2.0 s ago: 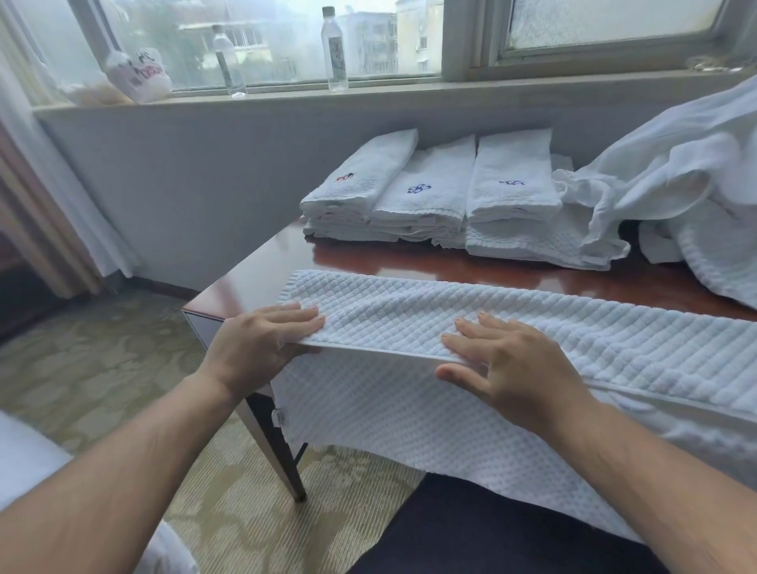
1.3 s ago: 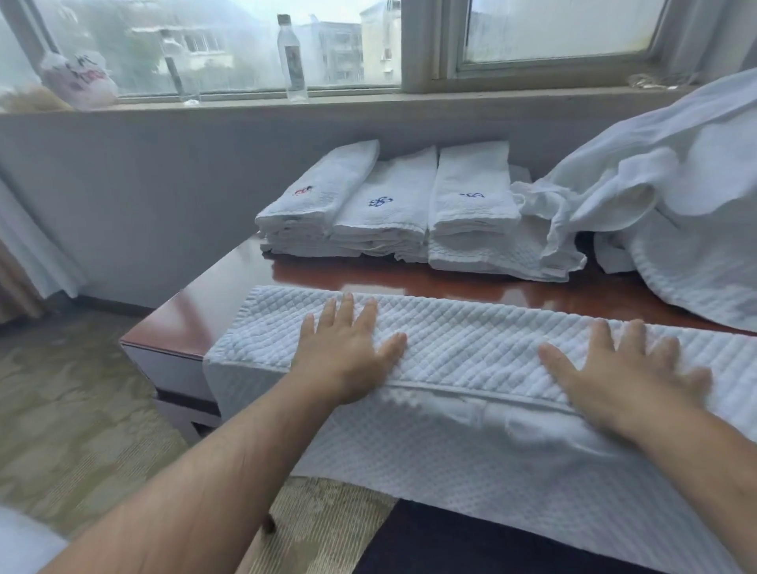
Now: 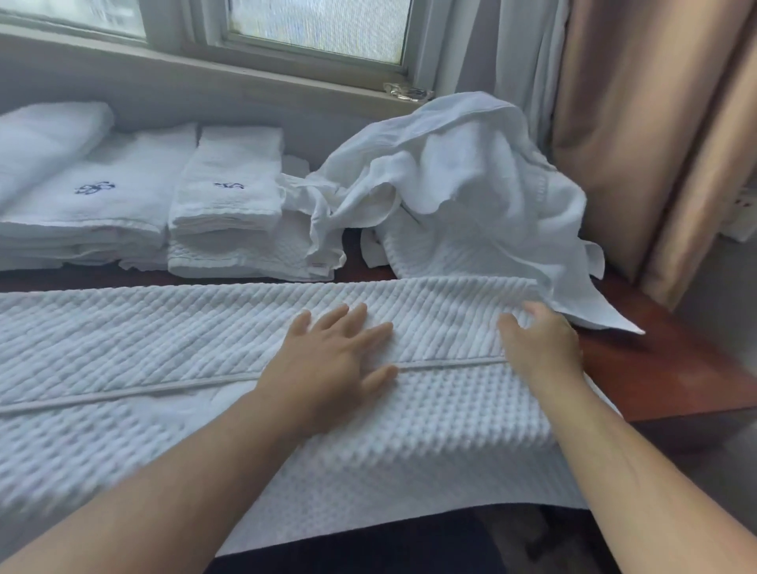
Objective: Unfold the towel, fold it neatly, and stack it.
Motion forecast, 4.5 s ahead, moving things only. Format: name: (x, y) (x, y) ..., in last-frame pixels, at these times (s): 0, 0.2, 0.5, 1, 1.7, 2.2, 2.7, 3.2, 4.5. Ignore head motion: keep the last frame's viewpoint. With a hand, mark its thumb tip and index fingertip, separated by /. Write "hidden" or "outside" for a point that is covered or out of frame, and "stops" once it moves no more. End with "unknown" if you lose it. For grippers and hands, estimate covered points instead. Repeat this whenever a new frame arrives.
white quilted towel: (201, 396) (202, 391) (203, 394) (200, 398) (203, 397) (197, 404) (170, 416) (188, 366) (231, 376)
left hand: (395, 362)/(390, 314) (395, 361)/(395, 317) (395, 364)/(396, 318) (391, 370)/(399, 323) (413, 379)/(407, 364) (407, 388)/(410, 368) (459, 407)/(439, 420) (407, 323)/(410, 343) (262, 318)/(245, 278)
right hand: (503, 315)/(522, 306) (519, 321)/(559, 323) (530, 321)/(545, 330) (501, 310)/(512, 296) (580, 445)/(610, 430) (583, 494)/(607, 456) (584, 378)/(559, 334) (543, 302)/(539, 323) (360, 308)/(369, 301)

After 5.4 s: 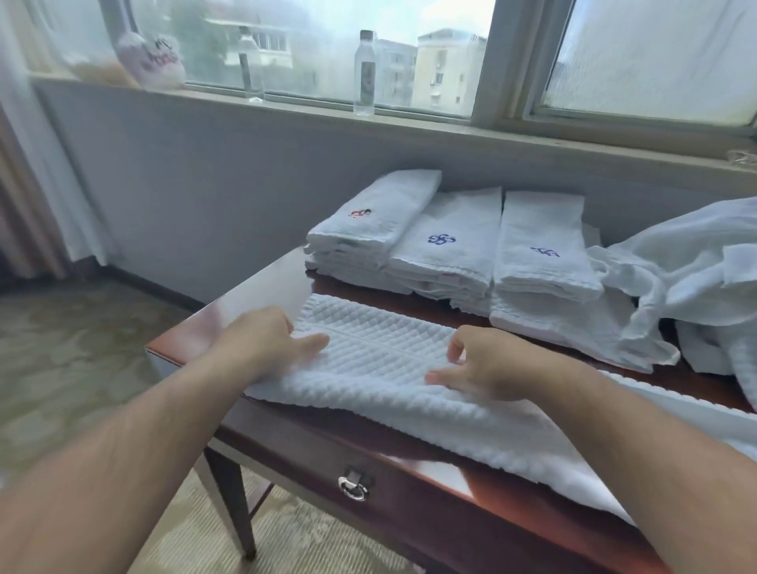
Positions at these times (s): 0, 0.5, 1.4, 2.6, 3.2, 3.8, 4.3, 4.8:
white quilted towel: (532, 438) (511, 429) (502, 435) (587, 448) (593, 455) (528, 417) (543, 420) (559, 422)
left hand: (324, 335)/(291, 338) (335, 271)/(315, 269) (316, 324)/(342, 294) (557, 370)/(544, 363) (585, 357)/(614, 348) outside/(735, 422) stops
right hand: (422, 372)/(450, 365) (440, 316)/(464, 325) (441, 330)/(448, 327) (685, 405)/(695, 413) (701, 401)/(718, 408) outside outside outside

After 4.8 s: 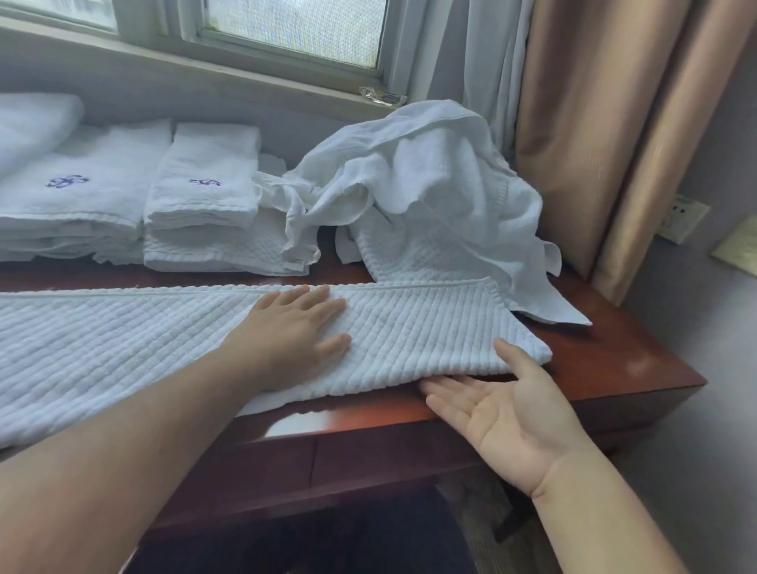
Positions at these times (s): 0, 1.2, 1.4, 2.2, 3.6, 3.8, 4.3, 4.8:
white quilted towel: (201, 341) (228, 358) (187, 355) outside (77, 358) (75, 364) (63, 369) (67, 370)
left hand: (349, 331)/(345, 292) (286, 254)/(285, 284) (197, 257)/(211, 262) outside outside outside outside (5, 366)/outside
right hand: (487, 338)/(444, 364) (304, 326)/(283, 305) (243, 317)/(222, 279) outside (175, 296)/(214, 265) (222, 291)/(221, 310) (186, 339)/(167, 296) (54, 328)/(155, 297)

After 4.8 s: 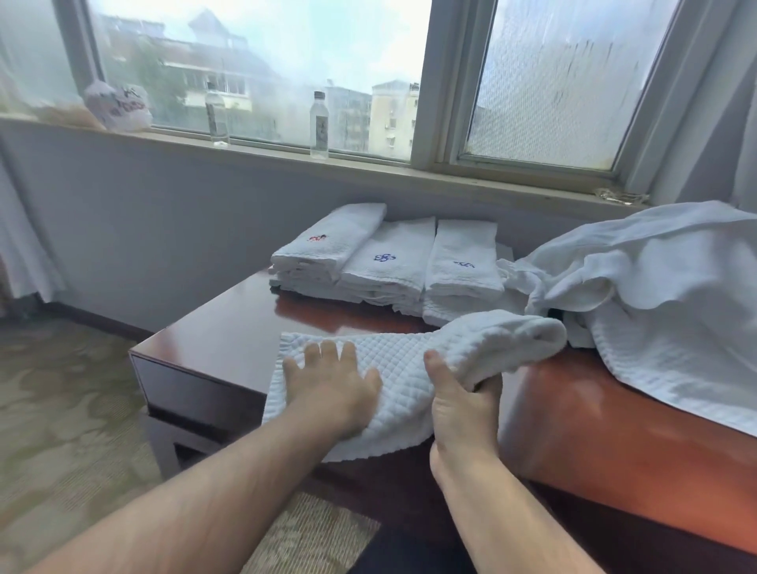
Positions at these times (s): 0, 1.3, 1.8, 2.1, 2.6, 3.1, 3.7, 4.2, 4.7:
white quilted towel: (402, 376) (446, 307) (419, 263) (412, 257) (408, 233) (401, 252) (405, 254) (403, 250) (398, 246)
left hand: (371, 364)/(347, 337) (409, 311)/(405, 299) (388, 245)/(386, 246) (382, 256)/(387, 245) (378, 216)/(375, 214) (364, 235)/(368, 226) (389, 241)/(378, 229) (399, 250)/(384, 231) (395, 267)/(380, 249)
right hand: (424, 349)/(459, 343) (506, 229)/(473, 237) (452, 205)/(444, 209) (440, 214)/(434, 215) (439, 186)/(426, 196) (426, 223)/(422, 225) (432, 233)/(433, 217) (418, 227)/(412, 230) (439, 269)/(432, 273)

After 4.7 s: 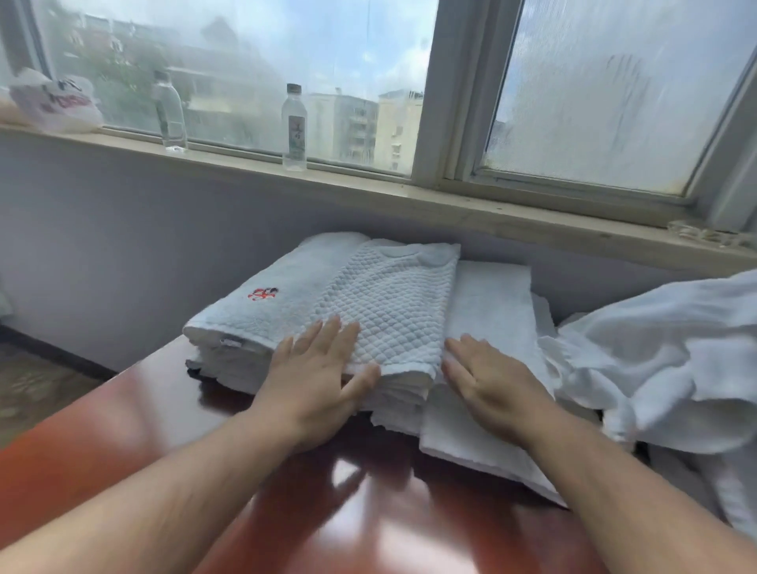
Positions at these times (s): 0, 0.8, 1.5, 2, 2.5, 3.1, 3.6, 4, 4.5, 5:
smooth white towel with red flower emblem: (668, 355) (668, 355) outside (752, 413) (668, 451) (633, 547) outside outside (570, 565) outside
left hand: (375, 363)/(357, 316) outside/(740, 430) (679, 501)/(679, 444) (667, 437)/(668, 434) (638, 477)/(671, 437) (688, 461)/(721, 487) outside outside/(750, 571) (614, 554)/(616, 523) outside
right hand: (449, 354)/(437, 353) outside outside outside outside outside outside/(702, 503) outside/(736, 513) outside/(751, 552) outside

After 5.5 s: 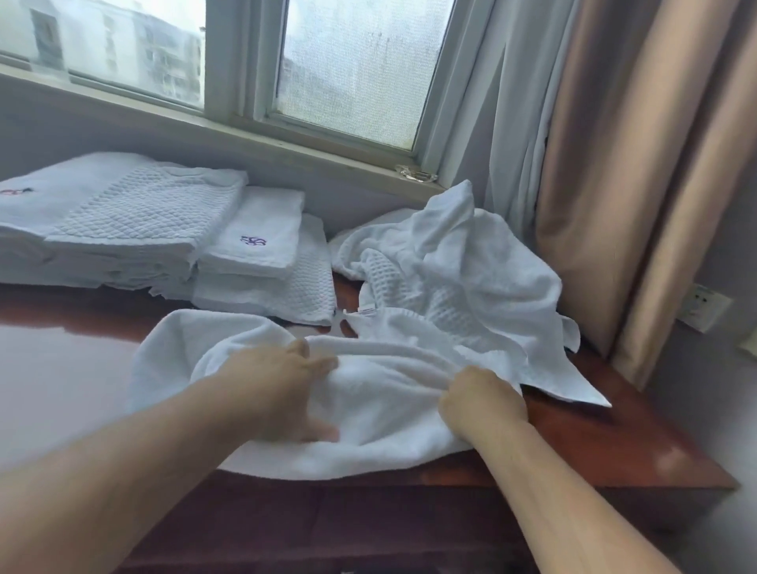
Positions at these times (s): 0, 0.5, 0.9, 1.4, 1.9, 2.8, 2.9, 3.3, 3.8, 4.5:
smooth white towel with red flower emblem: (355, 396) (369, 430) (376, 447) (384, 440) (334, 440) (301, 413) (310, 390) (309, 411) (326, 411) (265, 424)
left hand: (340, 439)/(340, 358) (374, 477)/(398, 374) (367, 499)/(379, 425) (391, 464)/(398, 372) (295, 409)/(291, 354) (155, 269)/(172, 284) (167, 284)/(179, 304) (189, 344)/(208, 346) (218, 338)/(227, 330) (197, 362)/(192, 357)
right hand: (464, 396)/(460, 397) (490, 396)/(480, 404) (473, 394)/(478, 388) (522, 368)/(514, 356) (354, 374)/(376, 397) (299, 340)/(292, 345) (323, 329)/(316, 336) (296, 351)/(306, 366) (259, 380)/(245, 384) (293, 348)/(301, 365)

